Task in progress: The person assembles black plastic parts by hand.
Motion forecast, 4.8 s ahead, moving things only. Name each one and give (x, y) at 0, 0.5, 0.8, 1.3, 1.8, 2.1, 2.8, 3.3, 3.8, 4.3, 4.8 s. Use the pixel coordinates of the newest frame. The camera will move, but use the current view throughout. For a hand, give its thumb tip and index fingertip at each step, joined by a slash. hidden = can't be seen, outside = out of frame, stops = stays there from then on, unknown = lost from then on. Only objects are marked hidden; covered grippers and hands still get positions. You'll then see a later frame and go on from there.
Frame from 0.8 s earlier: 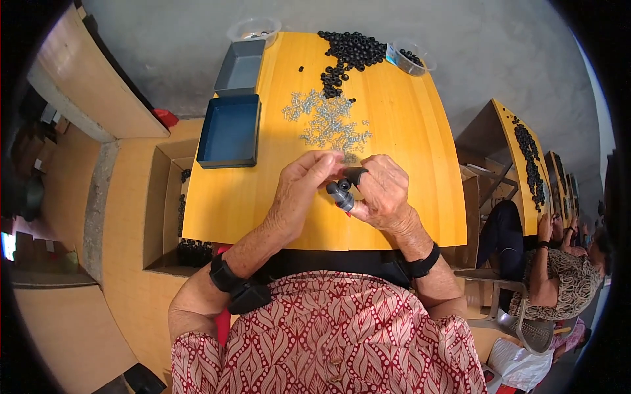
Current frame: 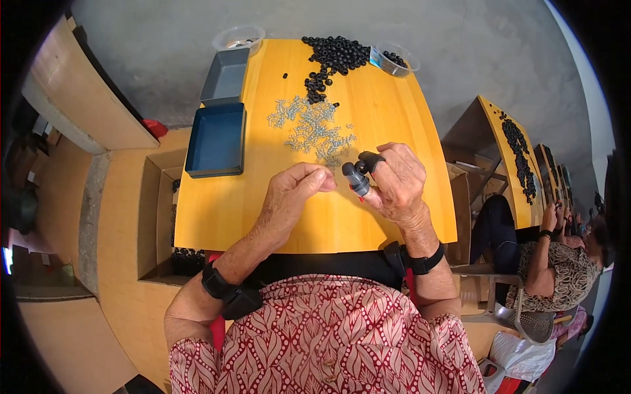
small round black plastic part: (361, 167) (330, 184) (302, 148) hidden hidden hidden hidden hidden hidden hidden hidden
small round black plastic part: hidden hidden hidden hidden hidden hidden hidden hidden (330, 85) (318, 151) (325, 164)
left hand: (321, 172)/(330, 176) (323, 185)/(325, 170) (296, 154)/(296, 141) (136, 168)/(133, 162) (151, 133)/(151, 123) (206, 127)/(213, 116) (297, 159)/(304, 157) (307, 170)/(315, 169) (303, 163)/(313, 161) (308, 150)/(313, 146) (318, 160)/(319, 157)
right hand: (353, 176)/(372, 168) (329, 192)/(345, 186) (346, 179)/(358, 176) (349, 171)/(360, 171) (339, 171)/(342, 167) (344, 173)/(348, 170) (371, 124)/(375, 119) (329, 90)/(335, 76) (335, 91)/(339, 85) (328, 162)/(327, 145) (333, 172)/(335, 158)

